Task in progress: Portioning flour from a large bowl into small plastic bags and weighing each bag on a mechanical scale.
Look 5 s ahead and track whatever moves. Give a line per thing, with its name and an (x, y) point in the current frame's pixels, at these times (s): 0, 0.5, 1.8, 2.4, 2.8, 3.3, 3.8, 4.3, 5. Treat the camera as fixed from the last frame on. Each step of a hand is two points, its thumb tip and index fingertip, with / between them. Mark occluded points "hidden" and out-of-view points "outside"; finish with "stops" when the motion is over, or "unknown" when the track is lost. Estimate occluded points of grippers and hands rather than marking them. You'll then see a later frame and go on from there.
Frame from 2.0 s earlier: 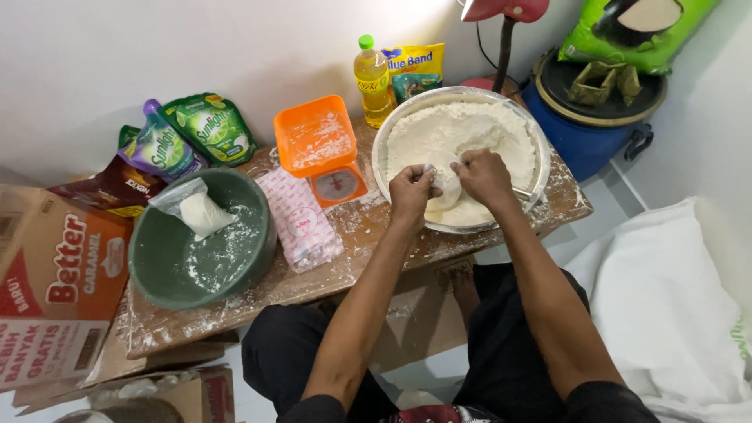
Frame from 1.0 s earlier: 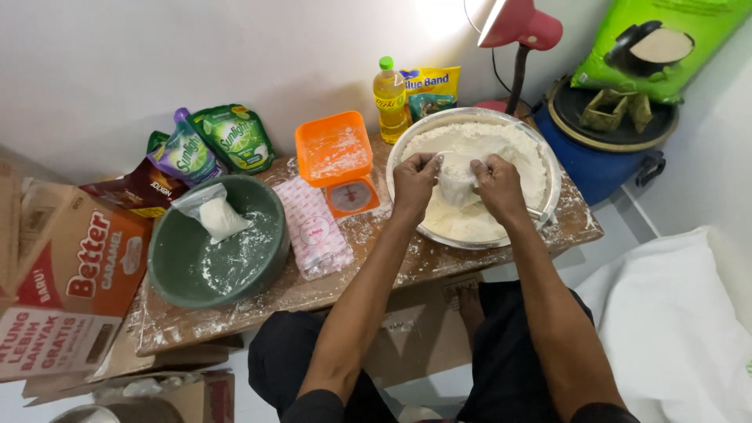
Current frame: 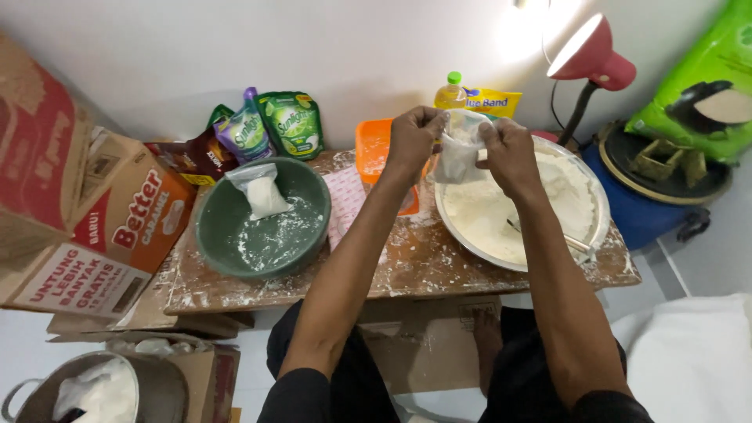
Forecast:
small clear plastic bag of flour: (459, 149) (390, 127) (383, 135) stops
left hand: (445, 116)/(446, 118) (369, 94)/(372, 97) (348, 117)/(350, 125) (332, 164)/(338, 169) (329, 177)/(335, 180) (331, 184)/(334, 187) (336, 173)/(341, 174) (348, 137)/(352, 142) (369, 104)/(367, 108)
right hand: (486, 121)/(481, 137) (406, 95)/(408, 114) (407, 122)/(411, 135) (431, 158)/(432, 160) (431, 168)/(434, 167) (434, 173)/(437, 171) (432, 166)/(433, 163) (420, 143)/(420, 149) (397, 112)/(398, 134)

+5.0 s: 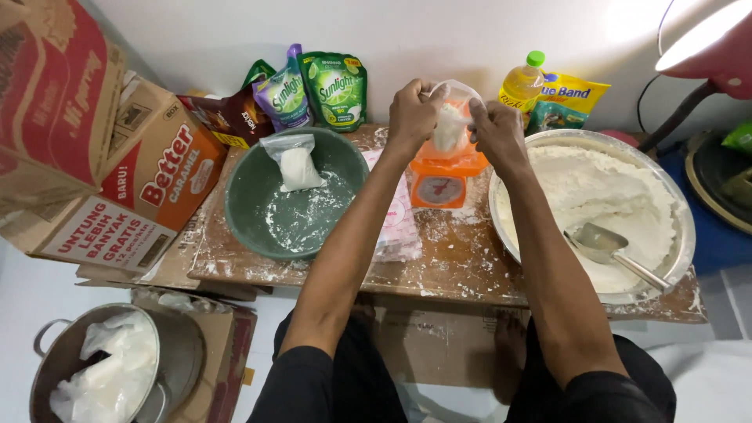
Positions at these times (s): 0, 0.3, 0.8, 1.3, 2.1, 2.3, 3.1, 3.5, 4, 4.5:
small clear plastic bag of flour: (450, 121) (449, 123) (470, 117) (526, 138) (594, 234) (595, 248) (590, 253) (585, 252) (583, 252) (578, 250)
metal flour scoop: (610, 251) (610, 251) (610, 251) (610, 251) (610, 251) (610, 251) (612, 253) (646, 266) (615, 260) (657, 268)
left hand: (443, 88)/(437, 92) (442, 90)/(444, 101) (466, 80)/(472, 89) (529, 97)/(535, 107) (608, 209)/(601, 198) (627, 222)/(620, 222) (609, 229)/(606, 232) (602, 228)/(600, 233) (596, 228)/(591, 228) (588, 228)/(581, 223)
right hand: (474, 101)/(470, 127) (471, 105)/(466, 127) (495, 99)/(491, 120) (569, 119)/(553, 146) (640, 224)/(625, 238) (640, 237)/(628, 254) (651, 271)/(647, 276) (711, 278)/(697, 289) (661, 273)/(654, 282) (701, 303)/(703, 306)

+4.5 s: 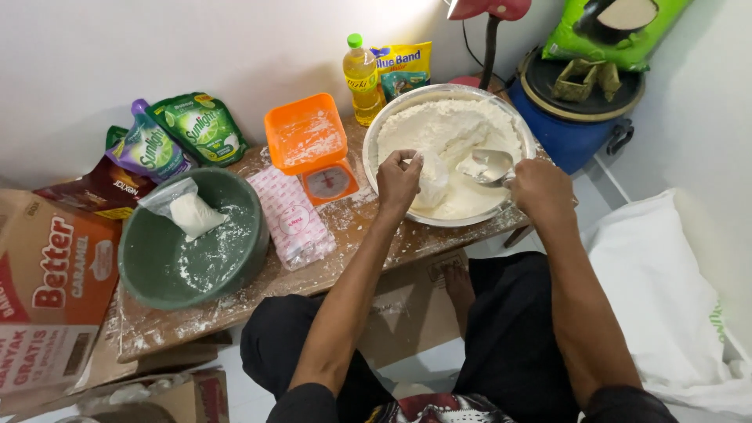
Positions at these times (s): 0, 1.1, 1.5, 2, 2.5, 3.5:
small clear plastic bag of flour: (431, 181) (422, 181) (426, 182) (428, 177) (428, 175) (435, 166)
metal flour scoop: (496, 169) (446, 162) (468, 150) (473, 167) (466, 170) (507, 173)
left hand: (420, 160)/(417, 158) (409, 156)/(409, 153) (412, 159)/(409, 154) (415, 163)/(411, 156) (415, 161)/(415, 157) (418, 141)/(421, 145)
right hand: (519, 183)/(525, 185) (471, 157)/(473, 162) (499, 153)/(499, 155) (498, 166)/(495, 177) (484, 171)/(488, 176) (450, 150)/(454, 167)

